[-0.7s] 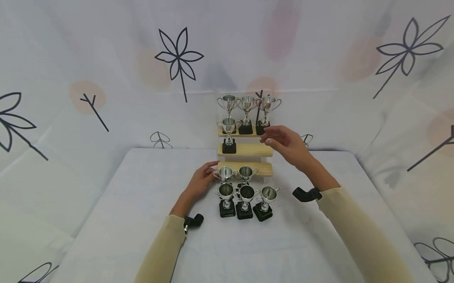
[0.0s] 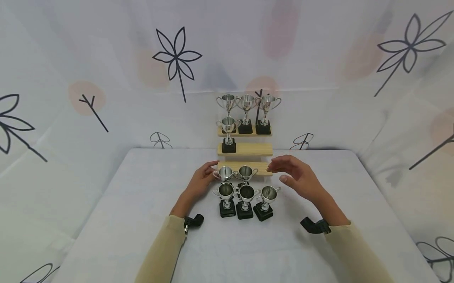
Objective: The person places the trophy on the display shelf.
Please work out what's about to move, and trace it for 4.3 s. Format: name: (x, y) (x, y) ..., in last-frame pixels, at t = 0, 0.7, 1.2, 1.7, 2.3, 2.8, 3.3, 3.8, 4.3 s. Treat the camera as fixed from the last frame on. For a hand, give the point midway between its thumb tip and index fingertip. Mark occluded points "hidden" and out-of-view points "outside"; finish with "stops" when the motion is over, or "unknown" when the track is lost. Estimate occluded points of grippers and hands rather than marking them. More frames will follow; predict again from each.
small silver trophy with black base: (266, 203) (266, 203) (266, 202) (267, 203) (272, 197) (274, 187) (273, 170) (269, 152) (261, 141)
right hand: (280, 170) (273, 199) (271, 203) (272, 203) (276, 197) (278, 187) (277, 171) (274, 153) (267, 142)

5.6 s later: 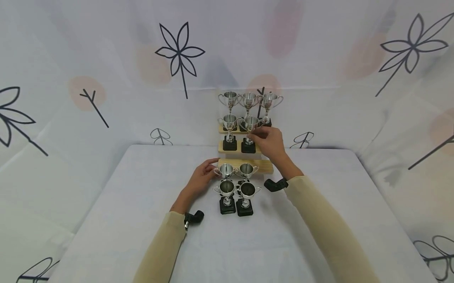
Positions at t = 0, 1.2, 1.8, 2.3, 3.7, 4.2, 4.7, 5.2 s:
right hand: (255, 135) (253, 134) (255, 133) (265, 139) (256, 174) (253, 180) stops

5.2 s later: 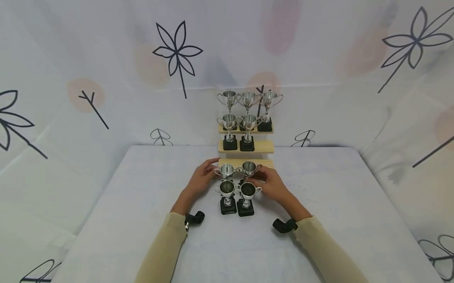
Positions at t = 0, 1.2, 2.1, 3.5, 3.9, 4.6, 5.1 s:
small silver trophy with black base: (248, 176) (259, 167) (267, 150) (267, 136) stops
right hand: (253, 178) (265, 167) (273, 151) (274, 136) (273, 134) (274, 134) (285, 135)

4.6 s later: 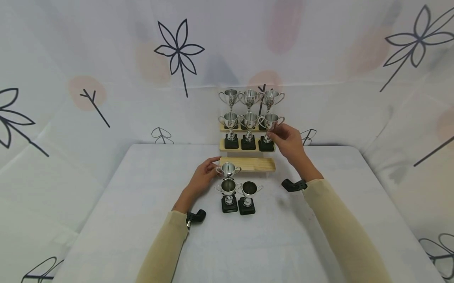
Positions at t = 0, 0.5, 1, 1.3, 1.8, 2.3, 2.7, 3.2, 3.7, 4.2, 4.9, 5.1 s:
small silver trophy with black base: (248, 197) (248, 197) (248, 197) (248, 197) (248, 197) (248, 198) (248, 198) (251, 196) (255, 189) (255, 178) (248, 160) (244, 157)
right hand: (275, 133) (286, 134) (279, 157) (270, 173) (259, 195) (253, 198) (252, 199) (255, 197) (259, 190) (260, 177) (253, 159) (250, 157)

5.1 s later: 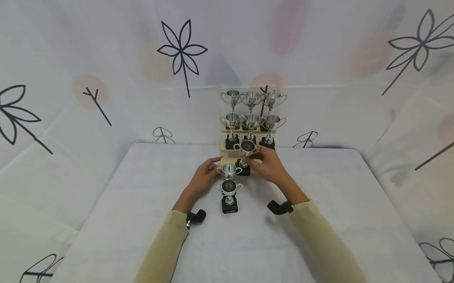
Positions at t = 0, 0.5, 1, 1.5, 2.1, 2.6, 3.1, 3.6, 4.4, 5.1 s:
small silver trophy with black base: (245, 157) (236, 154) (233, 152) stops
right hand: (251, 158) (243, 156) (239, 154) (238, 154) (238, 153) (243, 155) (246, 168) (239, 175) (238, 177) (242, 174)

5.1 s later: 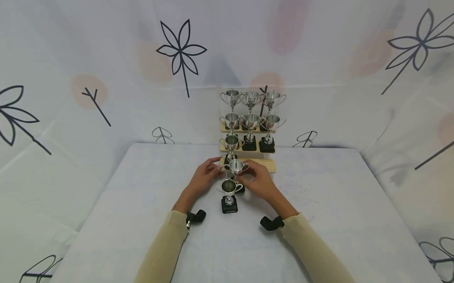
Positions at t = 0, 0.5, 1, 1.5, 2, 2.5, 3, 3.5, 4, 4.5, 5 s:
small silver trophy with black base: (236, 175) (246, 168) (252, 160) (253, 157) (252, 154) stops
right hand: (242, 174) (252, 166) (260, 159) (261, 156) (261, 155) (260, 153) (267, 155) (251, 175) (236, 190) (233, 191) (237, 188)

